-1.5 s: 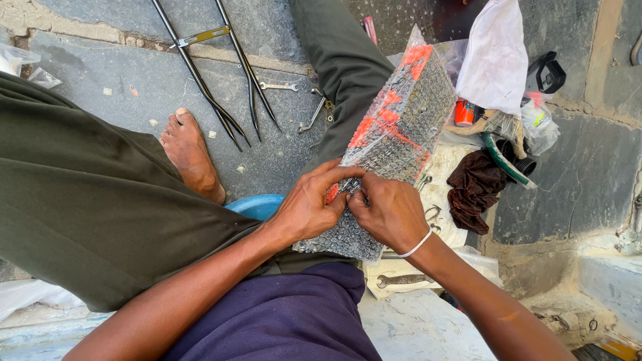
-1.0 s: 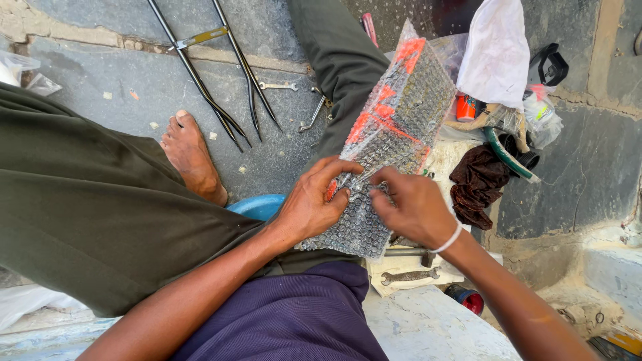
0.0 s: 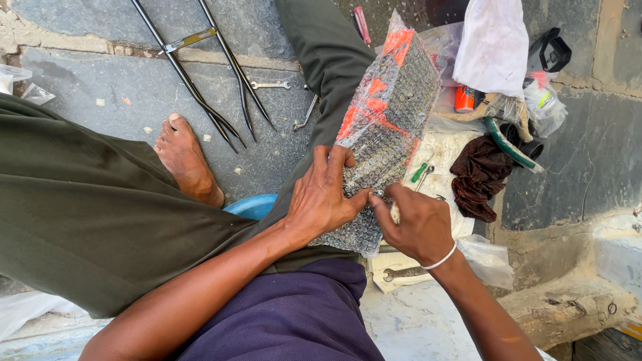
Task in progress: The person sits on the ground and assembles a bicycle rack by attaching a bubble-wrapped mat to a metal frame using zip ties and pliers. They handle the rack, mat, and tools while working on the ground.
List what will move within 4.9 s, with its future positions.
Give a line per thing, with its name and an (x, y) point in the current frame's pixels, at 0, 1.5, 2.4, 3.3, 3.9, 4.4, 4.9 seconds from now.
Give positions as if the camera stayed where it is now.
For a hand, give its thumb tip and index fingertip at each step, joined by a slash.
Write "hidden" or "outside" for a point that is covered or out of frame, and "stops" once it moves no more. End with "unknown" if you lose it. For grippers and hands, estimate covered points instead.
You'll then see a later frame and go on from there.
bubble-wrapped orange and black seat pad: (381, 140) (381, 142) (360, 139) (365, 133) (324, 140) (340, 143) (361, 130)
left hand: (366, 194)/(347, 159) (366, 198)/(347, 160) (344, 198)/(346, 160) (340, 206)/(341, 169) (319, 210)/(308, 172) (335, 209)/(325, 171) (347, 192)/(339, 149)
right hand: (382, 198)/(390, 195) (379, 199)/(385, 192) (410, 155)/(408, 152) (335, 149)/(336, 144) (368, 151)/(370, 148) (354, 124)/(355, 121) (360, 149)/(361, 143)

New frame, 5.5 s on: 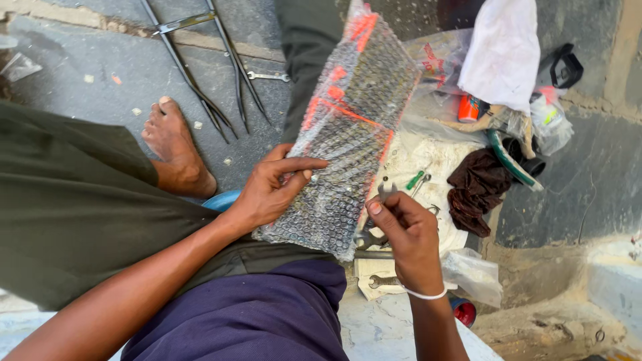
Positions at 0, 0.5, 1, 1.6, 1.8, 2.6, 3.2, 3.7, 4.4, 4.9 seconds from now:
bubble-wrapped orange and black seat pad: (346, 135) (343, 136) (344, 136) (344, 138) (348, 134) (350, 127) (350, 137) (340, 129) outside outside
black metal bicycle rack frame: (187, 23) (187, 23) (187, 23) (187, 23) (187, 23) (187, 23) (187, 23) (187, 23) (182, 12) outside
small silver open-end wrench: (386, 196) (339, 195) (337, 160) (366, 167) hidden hidden hidden hidden hidden hidden
small metal nut: hidden (321, 179) (321, 179) hidden hidden hidden hidden (334, 171) hidden hidden
left hand: (308, 173)/(324, 164) (311, 186)/(327, 161) (318, 195)/(328, 163) (318, 194)/(330, 160) (316, 191)/(329, 157) (311, 200)/(323, 151) (353, 93)/(322, 64) (361, 43)/(362, 63) unknown
right hand: (377, 206)/(371, 205) (359, 211)/(351, 206) (349, 143)/(351, 143) (400, 178)/(397, 170) (407, 168)/(403, 165) (322, 186)/(322, 173) (316, 186)/(314, 175) (331, 178)/(333, 168) (173, 9)/(179, 5) outside

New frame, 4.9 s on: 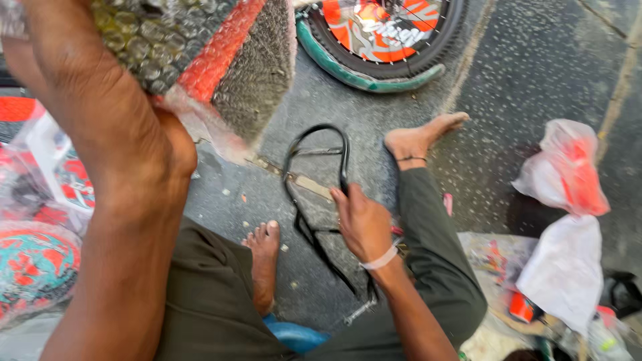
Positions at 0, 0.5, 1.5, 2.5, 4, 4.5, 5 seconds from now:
bubble-wrapped orange and black seat pad: (206, 60) (386, 228) (387, 245) (404, 245) (411, 237) (409, 234) (414, 244)
black metal bicycle rack frame: (321, 201) (442, 317) (405, 267) (411, 278) (420, 292) (421, 292) (421, 281)
left hand: outside (362, 185)/(379, 175) (351, 224)/(383, 226) (366, 216)/(395, 229) (363, 216)/(391, 206) (363, 219)/(385, 201) (368, 222)/(395, 221)
right hand: (333, 194)/(347, 198) (483, 323)/(465, 304) (442, 273)/(424, 271) (436, 285)/(423, 275) (455, 310)/(437, 293) (456, 314)/(439, 295) (451, 305)/(434, 289)

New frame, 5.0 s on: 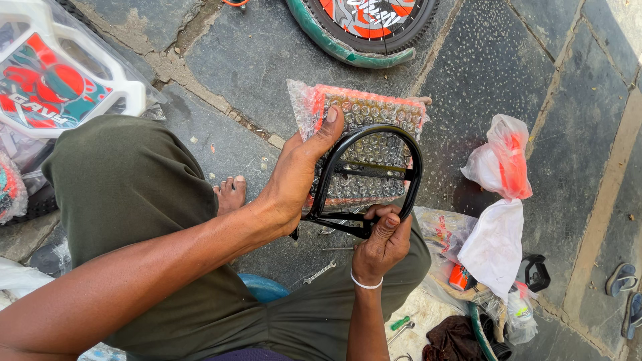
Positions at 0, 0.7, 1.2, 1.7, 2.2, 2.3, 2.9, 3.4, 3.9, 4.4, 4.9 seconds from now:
bubble-wrapped orange and black seat pad: (366, 145) (366, 143) (362, 138) (354, 135) (358, 137) (359, 138) (366, 141) (370, 150) (381, 150) (381, 158) (378, 159)
black metal bicycle rack frame: (369, 178) (365, 184) (371, 180) (371, 183) (373, 179) (374, 178) (378, 185) (381, 192) (387, 202) (388, 205) (373, 201)
left hand: (329, 113)/(352, 132) (330, 107)/(352, 130) (323, 98)/(342, 117) (314, 85)/(324, 97) (324, 90)/(332, 102) (324, 92)/(333, 102) (346, 104)/(335, 153) (356, 138)/(328, 175) (364, 151)/(368, 151) (363, 157)/(368, 164) (342, 135)/(345, 175)
right hand: (392, 217)/(379, 212) (390, 226)/(377, 217) (398, 227)/(384, 218) (401, 229)/(385, 220) (403, 225)/(385, 217) (404, 224)/(387, 217) (413, 231)/(394, 223) (419, 236)/(400, 230) (418, 247)/(399, 236) (417, 250)/(399, 239) (410, 244)/(395, 233)

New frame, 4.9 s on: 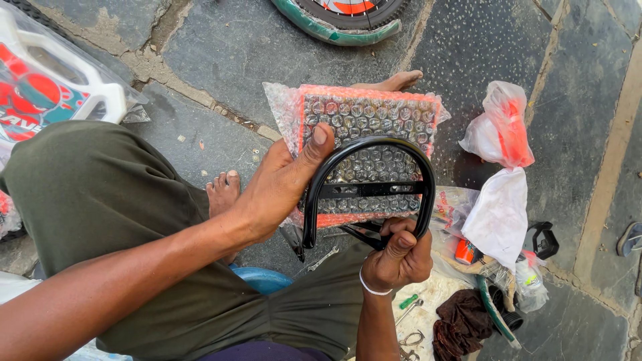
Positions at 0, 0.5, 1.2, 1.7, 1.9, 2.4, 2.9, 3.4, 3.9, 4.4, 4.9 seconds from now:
bubble-wrapped orange and black seat pad: (366, 150) (368, 159) (373, 164) (385, 169) (356, 156) (378, 205) (378, 210) (377, 212) (375, 213) (368, 194) (375, 197)
black metal bicycle rack frame: (368, 193) (374, 196) (379, 197) (381, 205) (360, 181) (383, 240) (382, 242) (381, 242) (381, 247) (377, 227) (382, 232)
small metal nut: hidden hidden hidden hidden hidden (391, 276) (389, 246) hidden hidden hidden hidden
left hand: (320, 130)/(334, 169) (309, 152)/(311, 182) (323, 160)/(326, 187) (340, 169)/(340, 185) (361, 165)/(354, 152) (386, 248)/(359, 201) (383, 259)/(361, 211) (383, 264)/(357, 210) (383, 264)/(361, 212) (374, 238)/(351, 198) (373, 245)/(345, 201)
right hand: (410, 237)/(395, 224) (410, 241)/(397, 229) (422, 247)/(398, 234) (418, 242)/(399, 230) (397, 220)/(378, 218) (399, 283)/(406, 269) (389, 251)/(399, 250) (394, 249)/(387, 259) (393, 278)/(401, 258) (381, 295)/(386, 292) (388, 269)/(390, 275)

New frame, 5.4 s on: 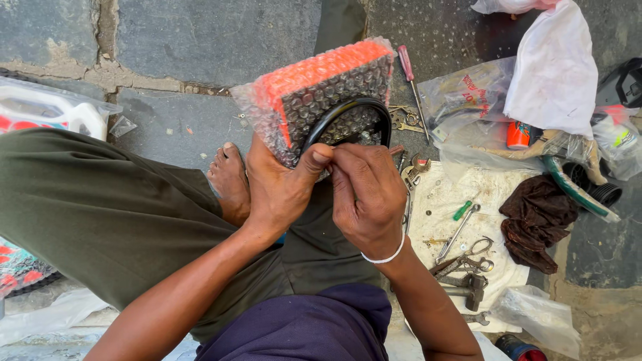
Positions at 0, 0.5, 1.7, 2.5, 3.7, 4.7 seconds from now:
bubble-wrapped orange and black seat pad: (323, 98) (323, 101) (336, 105) (343, 32) (297, 101) (286, 87)
black metal bicycle rack frame: (346, 130) (345, 134) (358, 136) (341, 127) (301, 118) (294, 135)
left hand: (326, 149)/(305, 120) (333, 154)/(301, 117) (336, 162)/(306, 123) outside (272, 148)/(262, 74) (246, 130)/(282, 98)
right hand: (335, 158)/(334, 147) (336, 158)/(345, 153) (331, 167)/(350, 170) (372, 176)/(395, 77) (422, 200)/(429, 198) (305, 136)/(280, 126)

